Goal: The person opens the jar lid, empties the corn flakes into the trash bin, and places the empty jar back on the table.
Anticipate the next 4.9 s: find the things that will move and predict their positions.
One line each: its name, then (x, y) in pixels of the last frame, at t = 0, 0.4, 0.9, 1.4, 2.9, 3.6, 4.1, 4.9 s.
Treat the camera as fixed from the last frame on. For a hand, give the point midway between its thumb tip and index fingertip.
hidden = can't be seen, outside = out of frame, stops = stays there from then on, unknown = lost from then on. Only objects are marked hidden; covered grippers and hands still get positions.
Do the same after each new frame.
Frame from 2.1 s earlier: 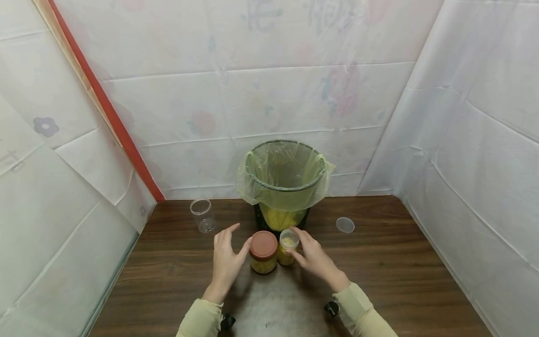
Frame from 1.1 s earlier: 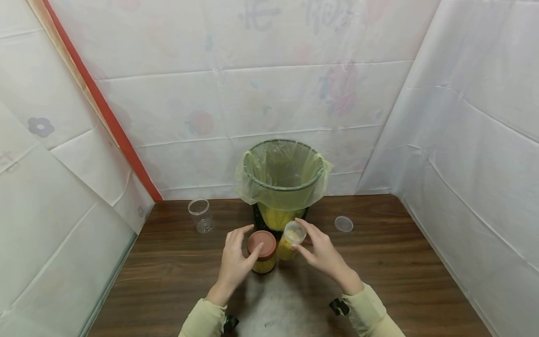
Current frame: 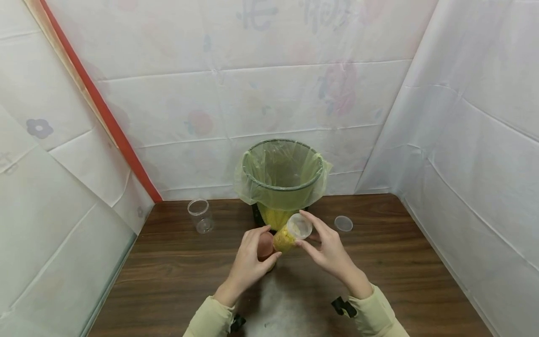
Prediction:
slim clear jar of corn flakes: (290, 235) (289, 235) (289, 237) (288, 239) (285, 240) (287, 243) stops

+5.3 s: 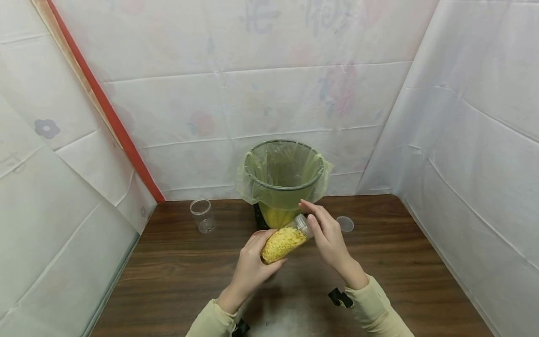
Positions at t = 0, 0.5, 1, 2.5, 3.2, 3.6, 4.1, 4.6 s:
right hand: (299, 210) (295, 214) (293, 218) (298, 210) (292, 217) stops

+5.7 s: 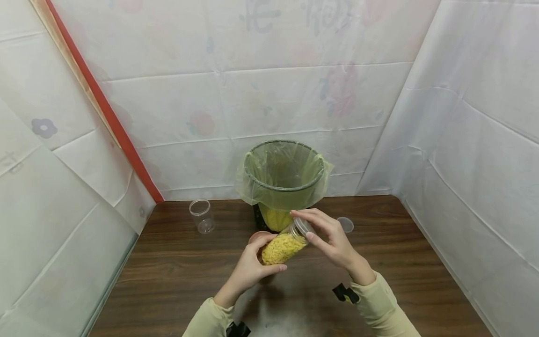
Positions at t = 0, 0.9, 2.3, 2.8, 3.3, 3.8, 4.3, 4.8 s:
slim clear jar of corn flakes: (284, 246) (284, 240) (261, 232) (255, 231) (251, 231) (246, 231) (243, 230) (239, 228)
clear round jar lid: (303, 227) (311, 221) (321, 227) (322, 230) (326, 234) (327, 235) (329, 235) (333, 237)
left hand: (277, 252) (277, 250) (260, 239) (255, 237) (251, 238) (246, 237) (243, 238) (239, 236)
right hand: (293, 223) (302, 218) (312, 225) (312, 229) (316, 233) (317, 236) (318, 235) (322, 235)

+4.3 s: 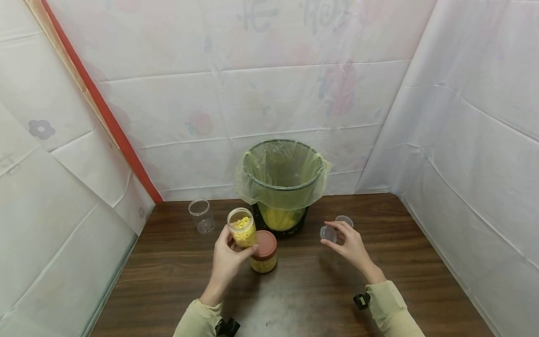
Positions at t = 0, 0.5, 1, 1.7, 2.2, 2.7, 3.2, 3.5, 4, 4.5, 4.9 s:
slim clear jar of corn flakes: (243, 229) (239, 228) (235, 226) (230, 228) stops
clear round jar lid: (328, 234) (332, 236) (336, 236) (340, 239) (343, 239) stops
left hand: (243, 237) (239, 236) (235, 233) (230, 236) stops
right hand: (318, 234) (321, 234) (325, 235) (330, 237) (333, 238) (336, 239) stops

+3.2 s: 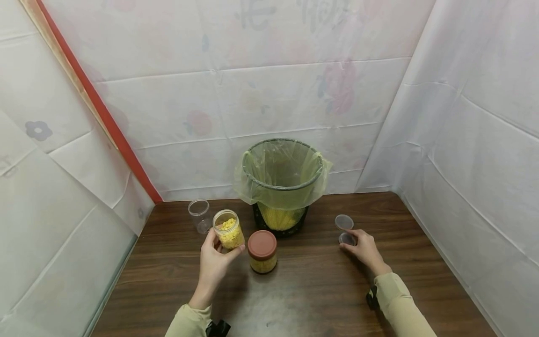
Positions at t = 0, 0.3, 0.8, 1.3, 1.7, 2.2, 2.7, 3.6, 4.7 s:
slim clear jar of corn flakes: (228, 230) (228, 230) (227, 230) (228, 230) (227, 230) (227, 230) (226, 224) (232, 212) (238, 192)
left hand: (228, 238) (229, 237) (228, 238) (228, 237) (227, 237) (226, 237) (227, 232) (231, 220) (236, 201)
right hand: (338, 239) (338, 239) (339, 239) (339, 239) (340, 238) (340, 236) (343, 224) (339, 204) (316, 179)

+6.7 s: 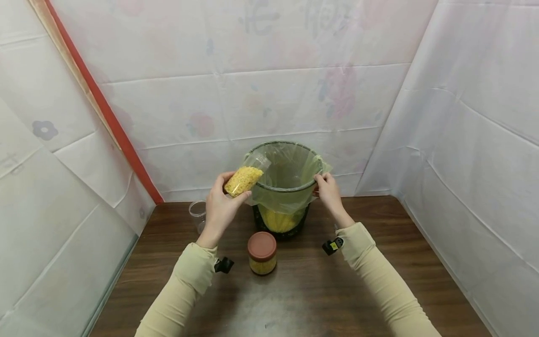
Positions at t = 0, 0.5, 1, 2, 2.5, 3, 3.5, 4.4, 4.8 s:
left hand: (236, 182) (235, 178) (234, 176) (234, 176) (233, 176) (233, 174) (233, 174) (232, 171) (232, 169)

